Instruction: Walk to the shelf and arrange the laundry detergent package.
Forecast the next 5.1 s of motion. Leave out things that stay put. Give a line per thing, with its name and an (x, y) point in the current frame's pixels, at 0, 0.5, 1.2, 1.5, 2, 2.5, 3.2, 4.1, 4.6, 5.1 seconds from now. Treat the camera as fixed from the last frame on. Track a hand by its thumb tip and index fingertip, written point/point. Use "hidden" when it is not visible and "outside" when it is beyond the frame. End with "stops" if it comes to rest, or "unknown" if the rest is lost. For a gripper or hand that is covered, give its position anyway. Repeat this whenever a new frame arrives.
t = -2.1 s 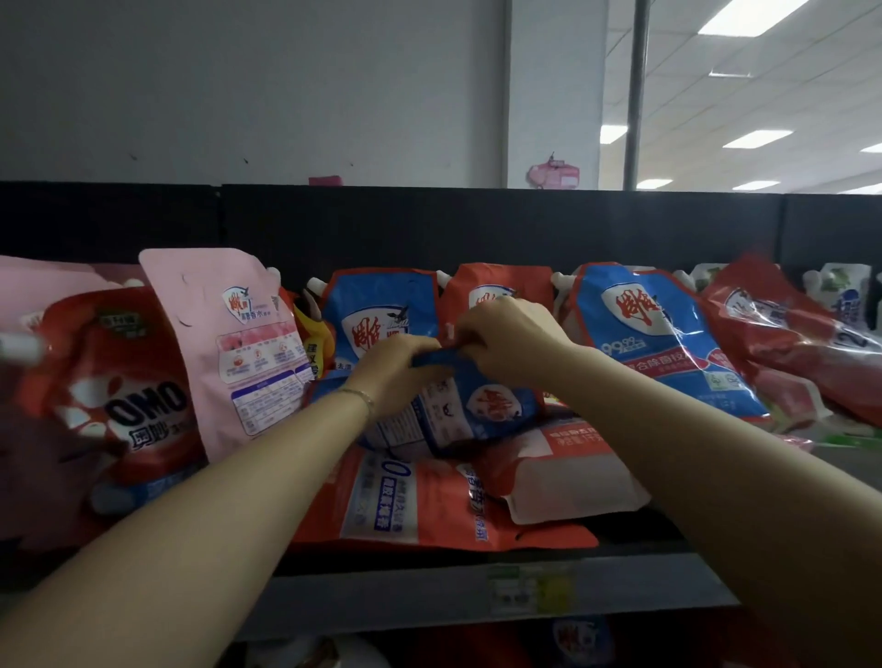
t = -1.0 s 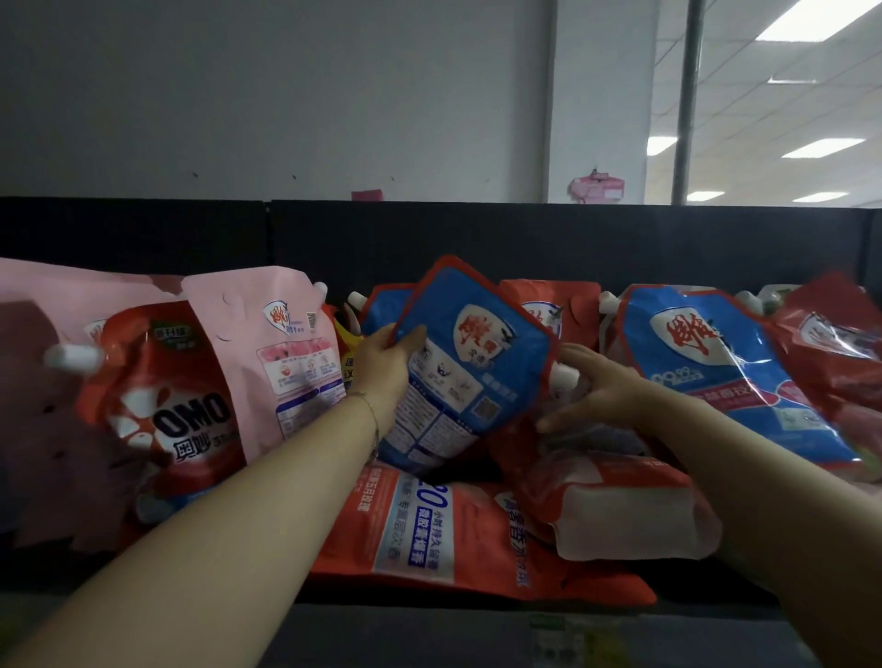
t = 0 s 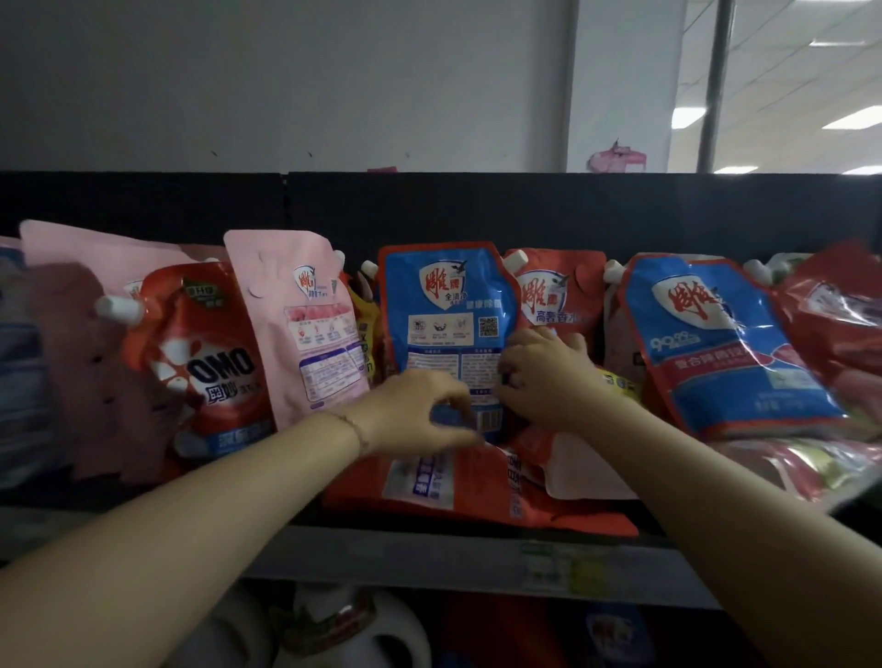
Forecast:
red detergent pouch: (462, 485) (441, 452) (487, 403) (455, 347) (439, 367) (449, 357) stops
white, red and yellow OMO pouch: (617, 386) (617, 386) (617, 386) (617, 386) (617, 386) (617, 386) (633, 387) (600, 306) (577, 327) (583, 341)
red detergent pouch with white base: (579, 466) (579, 466) (579, 466) (579, 466) (579, 466) (579, 466) (579, 466) (579, 466) (579, 466) (613, 468)
left hand: (485, 432)/(474, 418) (525, 519)/(519, 505) (459, 329)/(457, 354) (387, 266)/(401, 303) (393, 339)/(360, 303) (555, 399)/(570, 385) (599, 382)/(583, 383) (536, 317)/(540, 326) (575, 385)/(517, 365) (573, 386)/(566, 412)
right hand: (489, 380)/(495, 365) (522, 441)/(526, 444) (560, 353)/(588, 415) (586, 339)/(545, 404) (505, 443)/(516, 431) (550, 489)/(551, 405) (586, 416)/(586, 440) (579, 394)/(592, 361) (556, 433)/(577, 424) (569, 445)/(564, 428)

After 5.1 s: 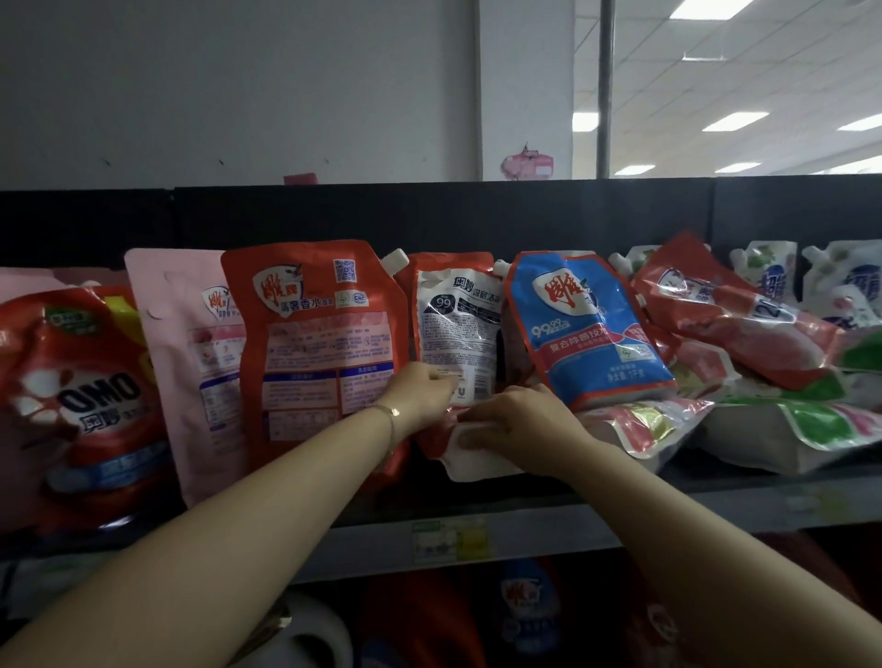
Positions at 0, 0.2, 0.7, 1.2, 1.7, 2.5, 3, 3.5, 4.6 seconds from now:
red detergent pouch with white base: (480, 443) (469, 430) (480, 435) (495, 373) (505, 311) (482, 395) (485, 359) (449, 371) (436, 376)
left hand: (459, 376)/(454, 400) (423, 382)/(412, 419) (469, 389)/(499, 416) (464, 340)/(492, 360) (441, 241)/(488, 282) (465, 396)/(458, 362) (472, 387)/(476, 326) (469, 436)/(404, 370) (444, 432)/(400, 395)
right hand: (453, 429)/(453, 415) (455, 396)/(486, 419) (454, 377)/(483, 399) (449, 308)/(483, 339) (449, 212)/(491, 242) (494, 381)/(515, 385) (465, 387)/(492, 344) (496, 347)/(494, 379) (465, 345)/(454, 374)

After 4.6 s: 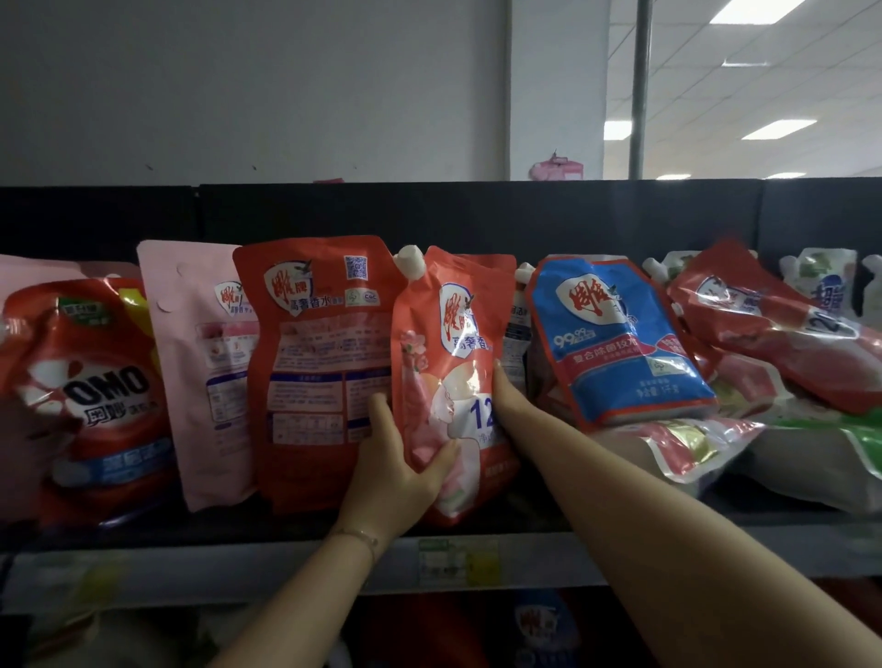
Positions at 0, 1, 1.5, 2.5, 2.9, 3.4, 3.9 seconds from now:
red detergent pouch with white base: (452, 383) (514, 364) stops
blue detergent pouch with red trim: (613, 342) (613, 342) (640, 333) (624, 307) (598, 241) (611, 252) (575, 302)
left hand: (458, 443)/(412, 402) (571, 432)/(564, 407) (614, 372)/(575, 381) (639, 340)/(601, 330) (609, 288)/(574, 281) (594, 307)/(578, 300) (556, 355)/(538, 356)
right hand: (484, 352)/(472, 382) (579, 396)/(585, 390) (680, 385)/(680, 357) (658, 347)/(667, 321) (704, 374)/(721, 377) (653, 381)/(674, 379) (596, 388)/(601, 386)

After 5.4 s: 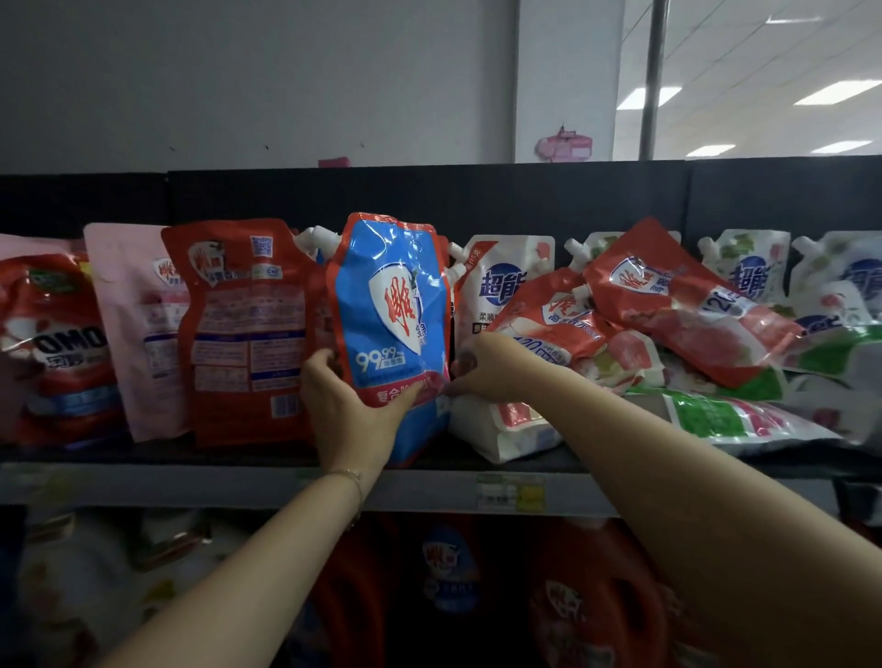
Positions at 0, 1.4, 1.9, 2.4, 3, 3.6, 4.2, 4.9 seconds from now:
blue detergent pouch with red trim: (393, 335) (433, 329) stops
white and pink detergent pouch: (506, 424) (549, 378) (558, 312) (503, 345) (483, 336) (474, 327) (477, 335) (445, 331)
red detergent pouch: (549, 324) (549, 324) (549, 324) (549, 324) (569, 330) (560, 284) (539, 293) (496, 273)
white and pink detergent pouch: (623, 361) (623, 361) (623, 361) (623, 361) (623, 361) (623, 361) (623, 361) (556, 379)
left hand: (424, 384)/(341, 357) (563, 352)/(557, 361) (499, 258)/(505, 292) (478, 333)/(448, 272) (562, 429)/(549, 357) (555, 415)/(545, 342) (555, 417)/(543, 344) (543, 400)/(527, 334)
right hand: (438, 388)/(459, 381) (638, 352)/(651, 384) (611, 349)/(617, 371) (511, 389)/(542, 346) (554, 350)/(558, 355) (537, 296)/(538, 312) (543, 354)/(538, 357) (570, 384)/(555, 375)

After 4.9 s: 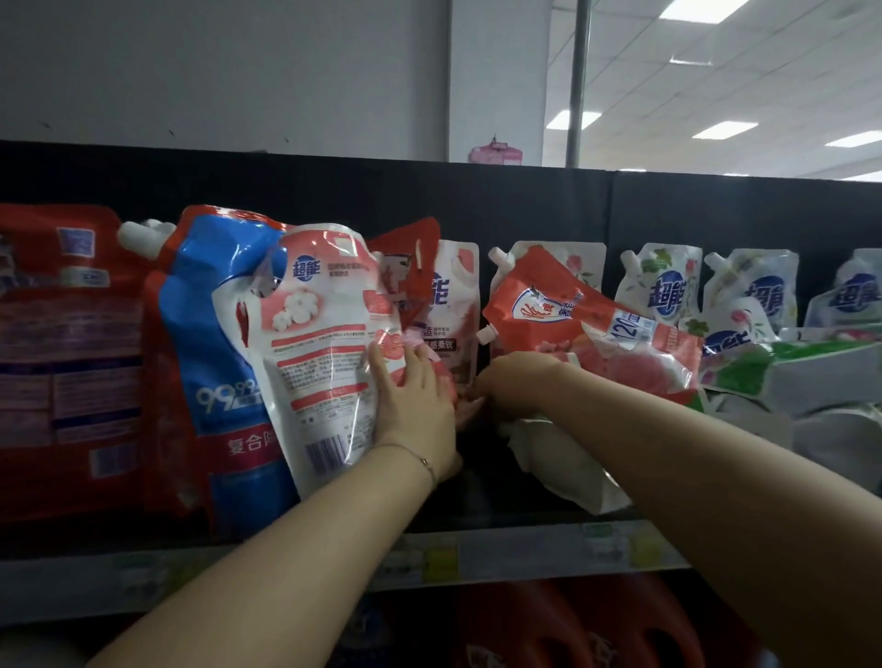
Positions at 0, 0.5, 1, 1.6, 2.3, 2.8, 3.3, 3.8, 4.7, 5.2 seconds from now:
white and pink detergent pouch: (328, 358) (308, 359) (367, 371) (367, 371) (367, 371) (367, 371) (367, 371) (358, 370) (362, 351) (362, 351)
red detergent pouch: (411, 282) (411, 282) (429, 318) (412, 302) (409, 285) (412, 301) (441, 334) (433, 296) (433, 296) hidden
white and pink detergent pouch: (475, 406) (467, 403) (542, 391) (546, 389) (497, 398) (507, 356) (550, 318) (472, 329) stops
left hand: (461, 432)/(443, 354) (455, 434)/(433, 352) (461, 304)/(411, 259) (399, 256)/(392, 255) (408, 225)/(400, 222) (445, 292)/(411, 299) (453, 229)/(433, 231) (465, 435)/(441, 347) (555, 404)/(547, 409) (702, 406)/(693, 368)
right hand: (492, 409)/(477, 398) (490, 406)/(470, 393) (463, 432)/(461, 400) (478, 410)/(468, 393) (535, 368)/(493, 370) (538, 308)/(517, 306) (578, 261)/(568, 254) (488, 360)/(484, 343) (564, 378)/(561, 362) (737, 412)/(727, 387)

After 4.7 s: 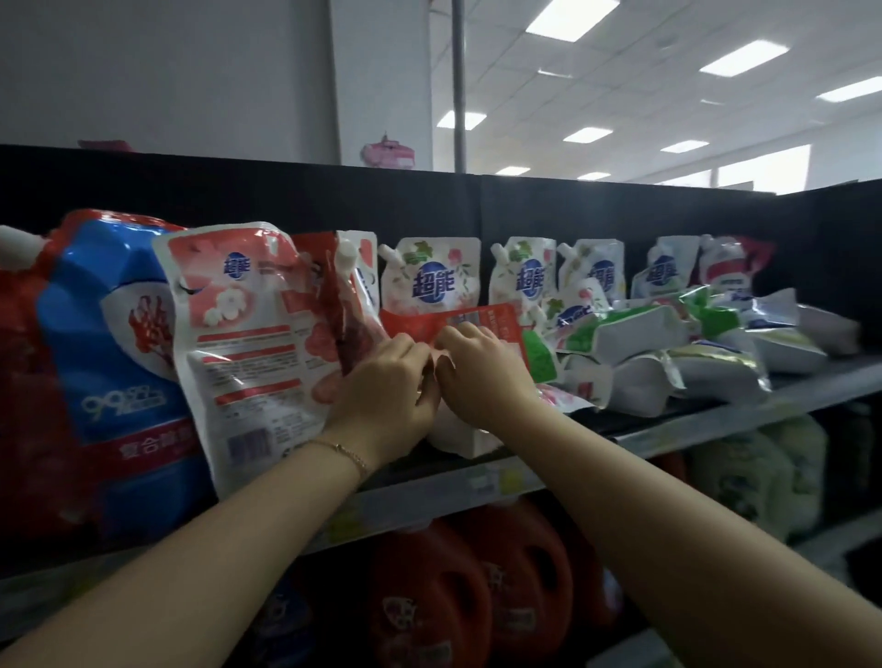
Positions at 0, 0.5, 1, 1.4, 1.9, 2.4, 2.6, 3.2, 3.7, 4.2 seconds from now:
white and green detergent pouch: (703, 310) (703, 310) (703, 310) (703, 310) (703, 310) (703, 310) (703, 310) (719, 320) (684, 320) (684, 320)
white, blue and gold detergent pouch: (717, 369) (717, 369) (717, 369) (717, 369) (702, 371) (687, 372) (687, 374) (710, 363) stops
white, blue and gold detergent pouch: (774, 337) (774, 337) (774, 337) (774, 337) (774, 337) (774, 337) (774, 337) (779, 327) (768, 331) (796, 323)
pink detergent pouch with magenta trim: (830, 328) (830, 328) (830, 328) (830, 328) (830, 328) (830, 328) (830, 328) (830, 328) (830, 328) (810, 328)
left hand: (431, 373)/(425, 377) (546, 363)/(541, 335) (584, 348)/(566, 316) (550, 341)/(533, 314) (585, 331)/(595, 323) (634, 295)/(635, 300) (689, 286)/(684, 291) (773, 309)/(775, 300) (776, 300)/(782, 290) (835, 299)/(825, 289)
right hand: (439, 351)/(438, 339) (568, 364)/(563, 347) (655, 356)/(639, 329) (658, 374)/(636, 337) (698, 360)/(687, 333) (727, 358)/(727, 339) (739, 350)/(740, 346) (801, 335)/(798, 326) (809, 314)/(809, 317) (845, 304)/(849, 310)

